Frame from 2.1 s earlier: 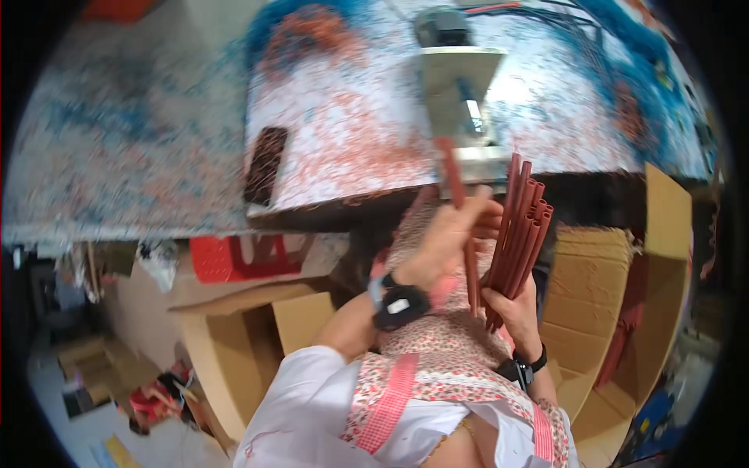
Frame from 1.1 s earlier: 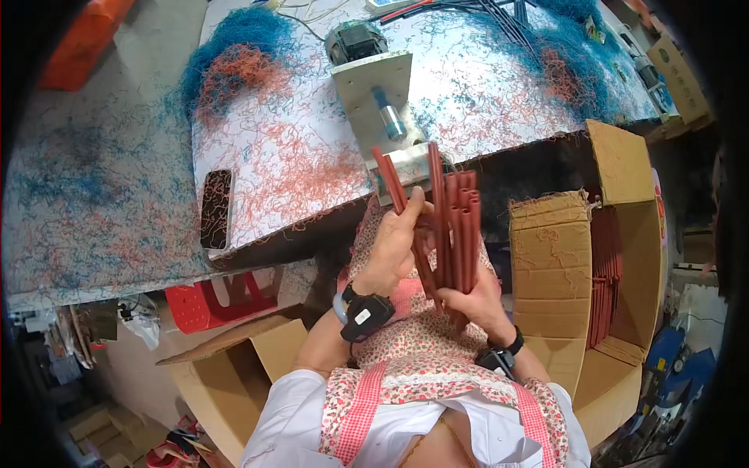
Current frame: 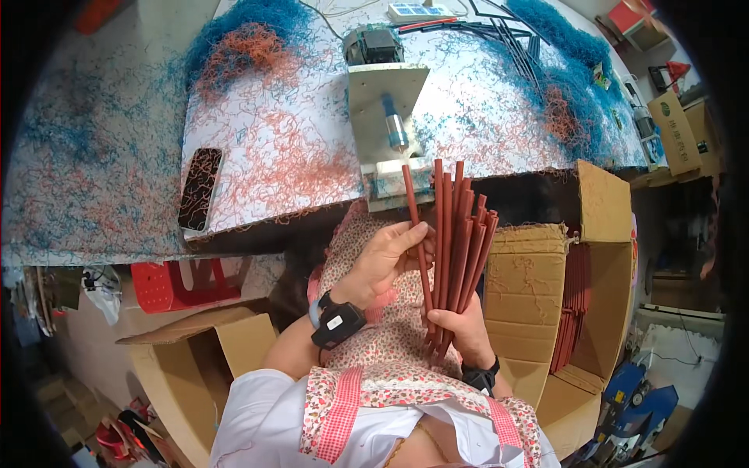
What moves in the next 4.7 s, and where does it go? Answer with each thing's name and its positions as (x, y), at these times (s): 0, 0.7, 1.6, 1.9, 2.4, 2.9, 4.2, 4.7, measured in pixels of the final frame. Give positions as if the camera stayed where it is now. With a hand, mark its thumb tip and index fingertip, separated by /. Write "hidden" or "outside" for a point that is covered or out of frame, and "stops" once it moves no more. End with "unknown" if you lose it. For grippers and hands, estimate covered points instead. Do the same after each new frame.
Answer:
bundle of red-brown tubes: (455, 255) (453, 275) (351, 282) (334, 290) (338, 282) (359, 304) (250, 341) hidden
left hand: (419, 224)/(433, 234) (433, 276)/(443, 266) (376, 327)/(374, 270) (358, 315)/(347, 289) (358, 309)/(350, 287) (383, 305)/(377, 281) (244, 333)/(248, 344) (190, 356)/(180, 353)
right hand: (432, 312)/(433, 290) (430, 330)/(434, 310) (346, 314)/(334, 272) (336, 325)/(322, 278) (338, 323)/(325, 280) (355, 305)/(335, 282) (381, 309)/(369, 292) (538, 307)/(543, 285)

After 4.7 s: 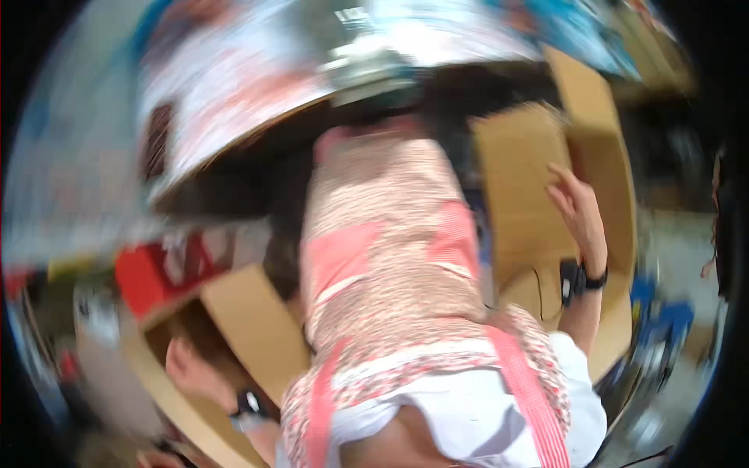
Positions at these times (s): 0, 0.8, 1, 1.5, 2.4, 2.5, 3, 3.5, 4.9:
bundle of red-brown tubes: hidden hidden (533, 185) (558, 177) (606, 129) (491, 113) (334, 135) (355, 174) (358, 153)
left hand: (182, 343)/(172, 343) (368, 219)/(363, 216) (371, 223)/(364, 219) (377, 222)/(373, 218) (362, 169)/(365, 155) (389, 133)/(390, 111) (353, 112)/(341, 101) (367, 155)/(361, 147) (379, 124)/(368, 112)
right hand: (552, 190)/(551, 167) (531, 201)/(551, 180) (518, 191)/(540, 173) (549, 187)/(553, 177) (581, 139)/(576, 134) (472, 159)/(466, 138) (362, 155)/(361, 143) (395, 118)/(378, 127) (401, 145)/(391, 138)

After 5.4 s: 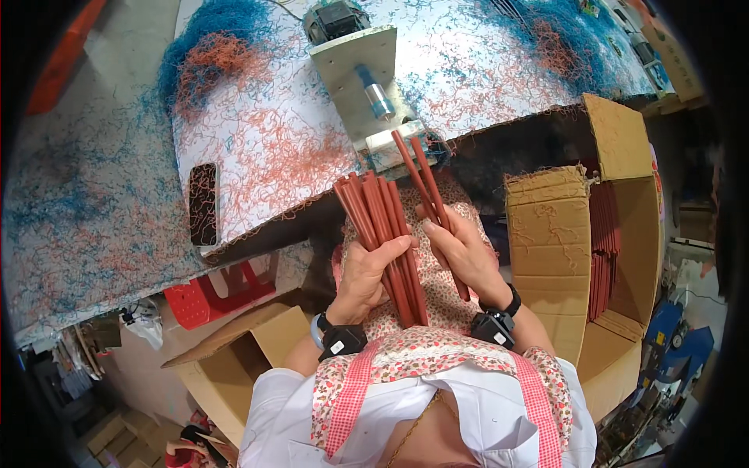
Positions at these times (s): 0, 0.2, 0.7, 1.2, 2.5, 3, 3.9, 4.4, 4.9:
bundle of red-brown tubes: (387, 246) (383, 229) (404, 241) (382, 229) (402, 218) (404, 215) (405, 201) (454, 212) (452, 218)
left hand: (404, 239)/(405, 229) (404, 217)/(400, 205) (415, 230)/(416, 213) (403, 219)/(404, 207) (416, 198)/(421, 195) (420, 197)/(421, 189) (417, 178)/(420, 176) (408, 175)/(416, 188) (414, 188)/(421, 194)
right hand: (428, 226)/(417, 215) (425, 213)/(414, 202) (428, 219)/(424, 195) (425, 221)/(418, 207) (428, 245)/(426, 210) (431, 242)/(426, 217) (432, 239)/(426, 217) (431, 243)/(428, 221) (434, 250)/(429, 233)

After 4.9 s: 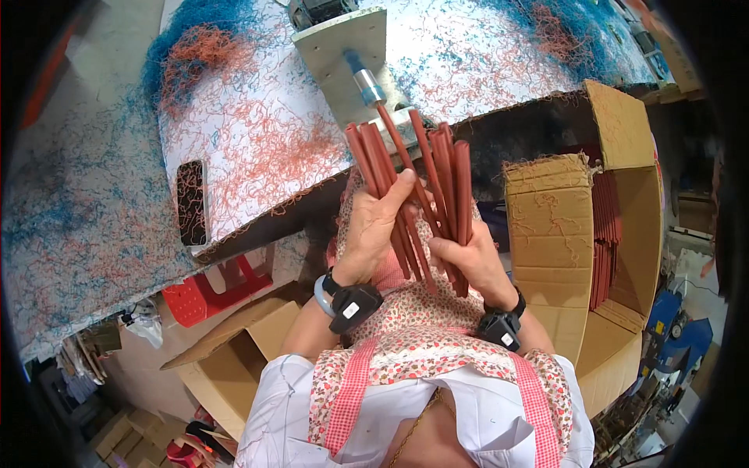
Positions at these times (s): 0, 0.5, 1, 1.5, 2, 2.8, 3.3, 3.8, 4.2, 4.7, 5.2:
bundle of red-brown tubes: (448, 208) (455, 208) (450, 217) (424, 211) (447, 209) (438, 216) (449, 206) (465, 207) (460, 218) (433, 235) (427, 248)
left hand: (407, 178)/(415, 183) (420, 181)/(428, 188) (420, 182)/(427, 188) (413, 170)/(427, 175) (404, 160)/(426, 173) (411, 150)/(437, 167) (405, 158)/(425, 175) (410, 174)/(429, 190) (428, 199)/(440, 200) (396, 232)/(394, 194) (420, 269)/(419, 223)
right hand: (430, 243)/(424, 224) (436, 254)/(432, 223) (430, 256)/(428, 225) (421, 260)/(423, 226) (429, 260)/(426, 220) (424, 278)/(422, 251) (428, 260)/(429, 228) (441, 260)/(443, 248) (440, 271)/(441, 248) (441, 270)/(440, 248) (444, 248)/(435, 239)

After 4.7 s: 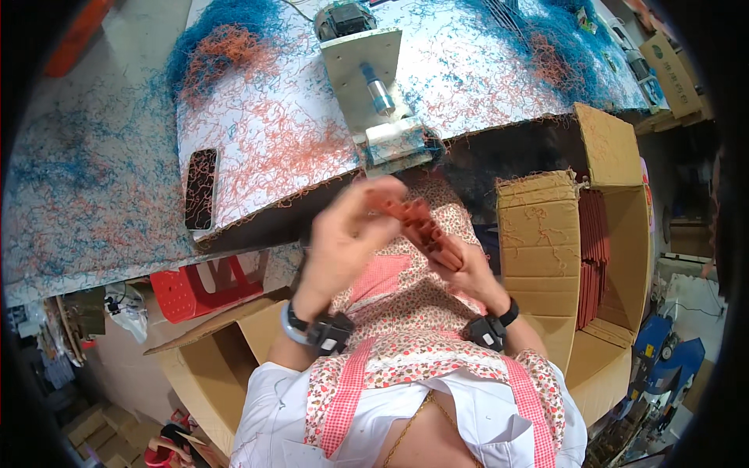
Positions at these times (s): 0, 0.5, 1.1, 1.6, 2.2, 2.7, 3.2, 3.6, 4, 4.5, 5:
bundle of red-brown tubes: (428, 234) (422, 248) (376, 215) (385, 245) (379, 221) (388, 247) (396, 233) (393, 212) (395, 247) (380, 214) (399, 244)
left hand: (397, 222)/(397, 189) (414, 270)/(415, 224) (385, 190)/(384, 171) (402, 237)/(402, 225) (400, 209)/(396, 199) (398, 236)/(395, 215) (406, 219)/(409, 203) (407, 196)/(405, 186) (408, 239)/(410, 226) (399, 203)/(401, 192) (408, 232)/(410, 222)
right hand: (434, 273)/(433, 251) (438, 249)/(430, 239) (406, 241)/(396, 228) (426, 204)/(408, 206) (424, 200)/(407, 206) (419, 217)/(407, 207) (420, 215)/(407, 212) (420, 250)/(420, 221) (422, 217)/(415, 203) (428, 222)/(426, 216) (423, 213)/(416, 197)

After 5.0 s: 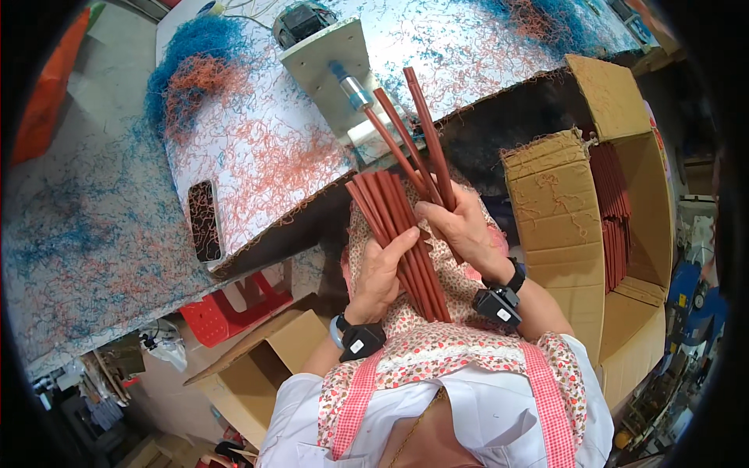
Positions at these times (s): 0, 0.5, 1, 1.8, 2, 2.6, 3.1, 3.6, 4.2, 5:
bundle of red-brown tubes: (404, 242) (380, 219) (396, 242) (391, 196) (404, 200) (413, 194) (422, 197) (421, 200) (437, 199) (425, 184)
left hand: (412, 229)/(414, 217) (392, 203)/(394, 194) (402, 236)/(405, 224) (394, 186)/(397, 175) (409, 188)/(413, 181) (407, 184)/(409, 172) (407, 178)/(415, 185) (408, 179)/(410, 177) (399, 172)/(412, 182) (398, 156)/(404, 154)
right hand: (422, 207)/(413, 190) (424, 209)/(417, 200) (421, 221)/(419, 207) (427, 226)/(420, 202) (433, 230)/(427, 206) (428, 229)/(421, 210) (430, 242)/(427, 211) (430, 241)/(423, 218) (435, 252)/(428, 208) (430, 236)/(424, 204)

